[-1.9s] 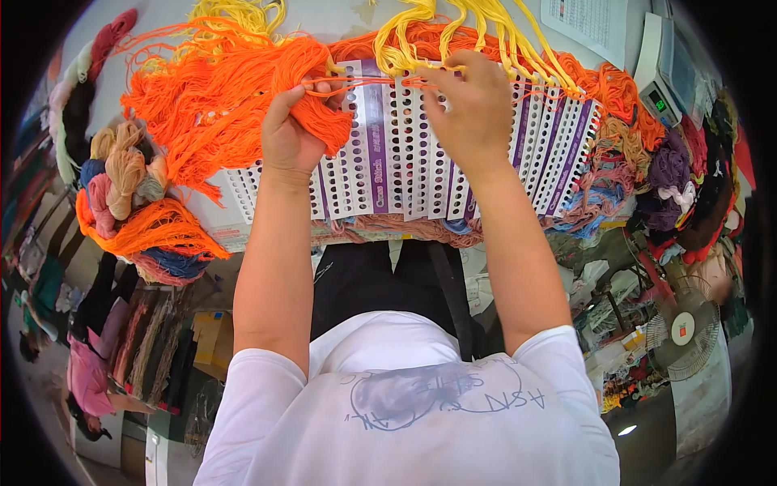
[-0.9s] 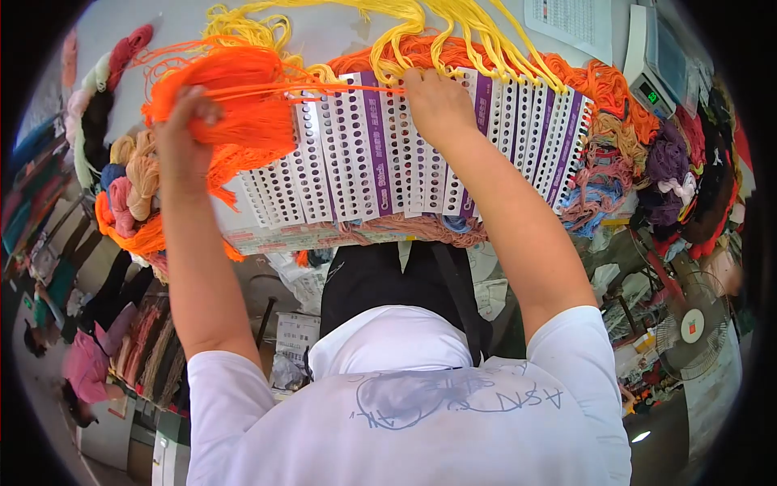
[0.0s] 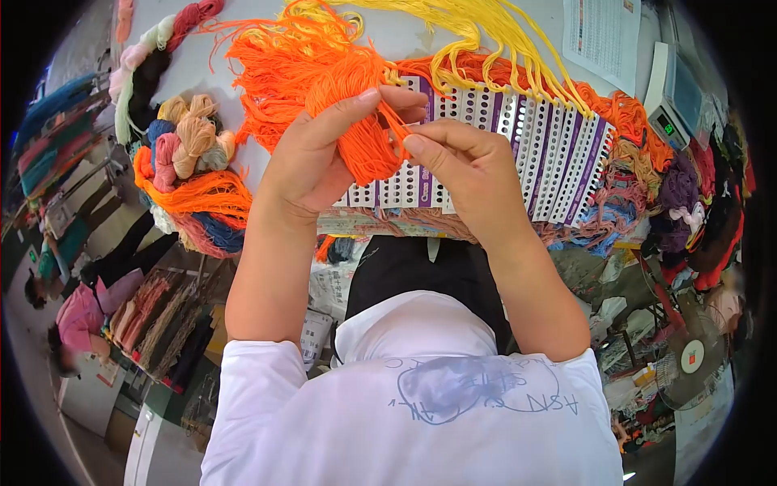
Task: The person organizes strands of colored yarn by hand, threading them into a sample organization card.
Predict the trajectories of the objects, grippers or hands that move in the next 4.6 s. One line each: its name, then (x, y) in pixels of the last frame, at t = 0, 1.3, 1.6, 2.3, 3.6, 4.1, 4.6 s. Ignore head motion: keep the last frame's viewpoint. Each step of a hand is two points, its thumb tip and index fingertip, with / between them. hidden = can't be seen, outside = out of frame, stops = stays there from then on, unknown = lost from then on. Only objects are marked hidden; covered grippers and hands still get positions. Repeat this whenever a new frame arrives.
orange yarn bundle: (328, 97) (297, 66) (266, 77) (354, 77) (373, 75) (289, 61) (382, 78)
orange yarn strand: (395, 125) (648, 223) (629, 199) (552, 150) (479, 102) (425, 77) hidden
left hand: (366, 92)/(409, 95) (267, 67)/(280, 68) (178, 92)/(183, 91) (456, 98)/(459, 96) (460, 98)/(457, 89) (275, 22)/(278, 13) (419, 69)/(448, 74)
right hand: (411, 146)/(404, 141) (669, 245)/(665, 237) (667, 235)/(661, 238) (484, 99)/(486, 99) (494, 112)/(495, 102) (483, 106)/(487, 100) (450, 112)/(440, 108)

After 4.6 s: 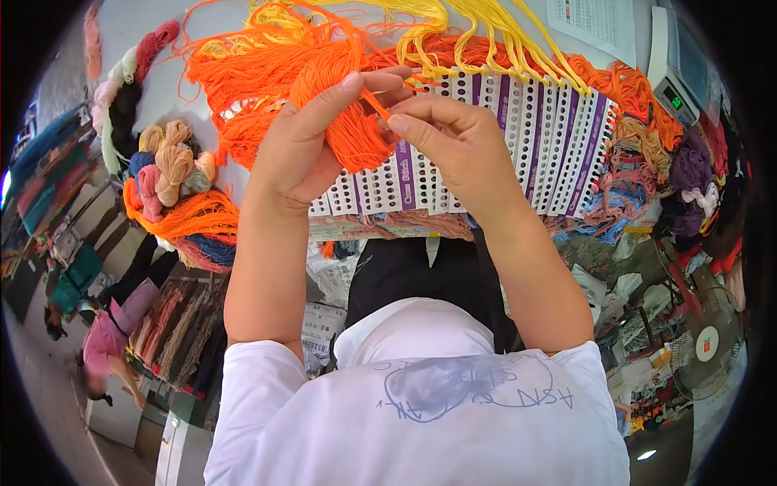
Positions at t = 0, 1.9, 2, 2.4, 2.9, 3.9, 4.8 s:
orange yarn bundle: (310, 97) (181, 120) (219, 94) (326, 67) (330, 61) (334, 61) (348, 57)
orange yarn strand: (376, 107) (693, 262) (689, 228) (539, 228) (466, 103) (560, 135) (456, 80)
left hand: (348, 79)/(393, 74) (109, 133)/(111, 127) (211, 90)/(220, 84) (443, 84)/(446, 83) (455, 85)/(456, 91) (449, 85)/(450, 93) (388, 78)/(402, 79)
right hand: (396, 121)/(387, 117) (721, 291)/(721, 292) (702, 224)/(697, 217) (484, 89)/(482, 90) (477, 89)/(476, 84) (475, 88)/(477, 87) (504, 85)/(501, 80)

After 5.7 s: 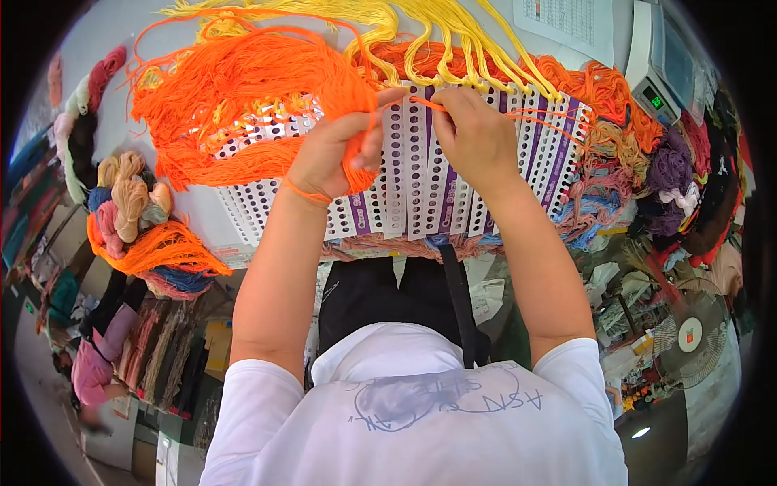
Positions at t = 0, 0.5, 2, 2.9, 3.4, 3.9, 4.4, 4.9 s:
orange yarn bundle: (285, 91) (256, 85) (221, 115) (160, 125) (288, 66) (294, 62) (306, 56) (299, 60)
orange yarn strand: (422, 102) (383, 97) hidden hidden hidden hidden hidden hidden
orange yarn strand: hidden hidden (329, 130) (679, 257) (542, 121) (537, 124) (438, 92) (437, 97)
left hand: (376, 116)/(403, 97) (263, 105)/(272, 107) (305, 140)/(314, 79) (92, 133)/(97, 137) (428, 98)/(425, 99) (440, 90)/(435, 92) (399, 91)/(430, 85) (412, 87)/(410, 85)
right hand: (443, 112)/(442, 103) (446, 104)/(445, 92) (330, 160)/(325, 157) (700, 288)/(702, 276) (458, 97)/(461, 96) (456, 106)/(457, 95) (472, 93)/(475, 89) (463, 104)/(465, 91)

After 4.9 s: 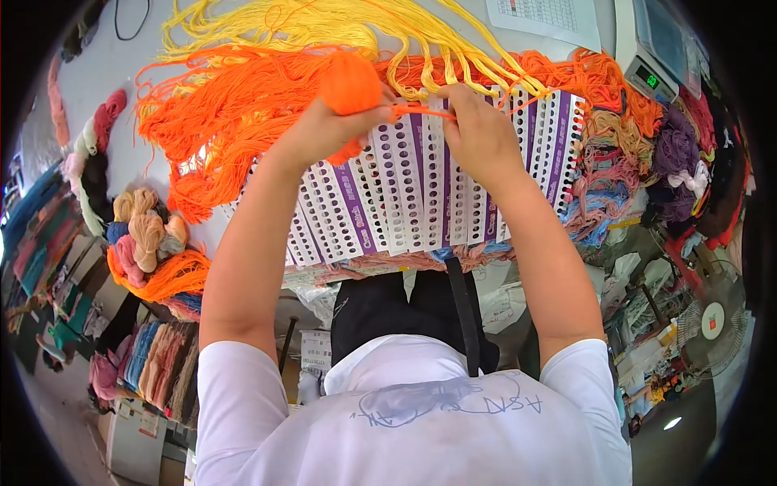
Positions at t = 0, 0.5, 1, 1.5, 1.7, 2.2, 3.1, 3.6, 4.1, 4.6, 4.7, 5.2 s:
orange yarn bundle: (279, 97) (173, 110) (25, 278) outside outside outside (173, 217) (319, 112) (317, 106) (315, 112) stops
orange yarn strand: (422, 112) (366, 92) hidden hidden hidden hidden hidden hidden hidden hidden hidden hidden
orange yarn strand: hidden hidden hidden hidden outside (567, 475) (732, 256) (608, 148) (642, 136) (557, 160) (552, 160) (454, 106)
left hand: (391, 108)/(390, 106) (95, 115)/(108, 91) unknown
right hand: (446, 117)/(446, 103) (457, 111)/(453, 99) (523, 233)/(523, 207) outside outside (574, 474)/(541, 470) (722, 262)/(722, 245) (625, 166)/(618, 161) (648, 153)/(641, 149) (471, 111)/(471, 114) (468, 116)/(470, 118) (493, 115)/(489, 100)

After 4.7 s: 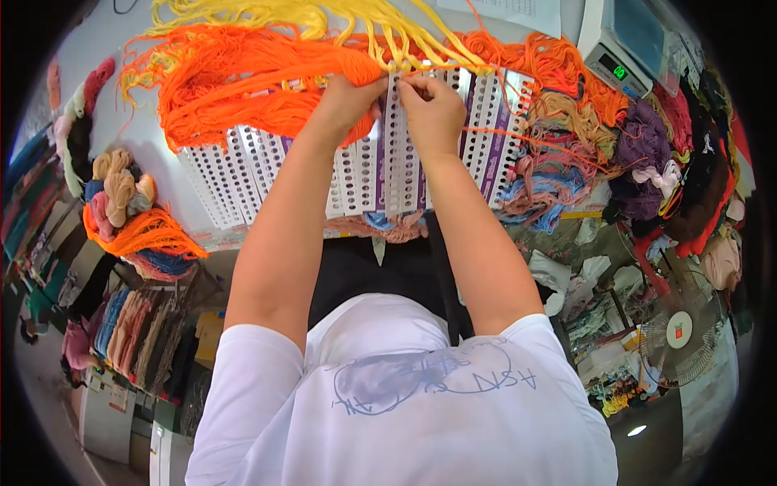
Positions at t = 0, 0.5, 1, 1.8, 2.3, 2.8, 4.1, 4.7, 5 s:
orange yarn bundle: (261, 83) (257, 84) (272, 73) (164, 167) (169, 192) (184, 95) (292, 65) (286, 60) (182, 62)
orange yarn strand: (486, 131) (383, 77) (396, 92) hidden hidden hidden hidden hidden hidden
orange yarn strand: hidden hidden hidden hidden (250, 193) (639, 206) (407, 74) (405, 81) hidden
left hand: (387, 79)/(387, 84) (325, 69)/(332, 67) (392, 98)/(391, 95) (199, 141)/(276, 107) (199, 187)/(265, 141) (74, 150)/(73, 158) (354, 58)/(365, 51) (342, 62)/(340, 53) (102, 47)/(108, 34)
right hand: (401, 87)/(404, 90) (425, 87)/(422, 72) (408, 101)/(411, 89) (234, 225)/(245, 157) (278, 224)/(260, 217) (673, 274)/(674, 273) (446, 88)/(447, 74) (441, 87)/(442, 74) (440, 83)/(442, 73)

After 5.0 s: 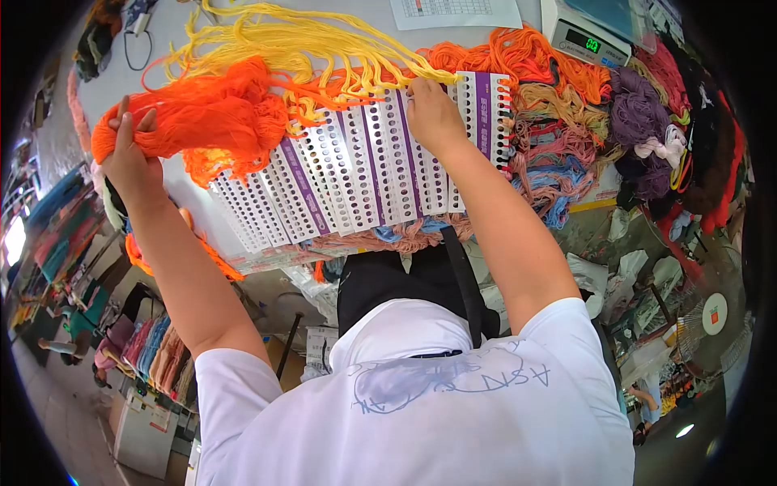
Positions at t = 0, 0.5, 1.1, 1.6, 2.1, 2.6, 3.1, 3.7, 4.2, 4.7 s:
orange yarn bundle: (194, 119) (208, 206) (164, 293) (192, 142) (287, 102) (296, 105) (294, 93) (205, 114) (239, 156) (205, 217)
orange yarn strand: hidden hidden (226, 309) (652, 192) (496, 120) (492, 120) (417, 93) (368, 93) hidden hidden
left hand: (128, 112)/(130, 101) (194, 195)/(248, 168) (185, 315)/(206, 287) (102, 174)/(105, 179) (397, 105)/(401, 103) (404, 95)/(403, 99) (376, 97)/(379, 95) (135, 117)/(135, 109) (246, 152)/(296, 122) (210, 225)/(263, 188)
right hand: (415, 100)/(416, 90) (261, 241)/(264, 218) (263, 326)/(253, 316) (714, 267)/(713, 269) (418, 94)/(422, 92) (418, 107)/(414, 99) (435, 102)/(436, 96) (435, 95)/(436, 89) (284, 189)/(289, 169) (270, 253)/(266, 242)

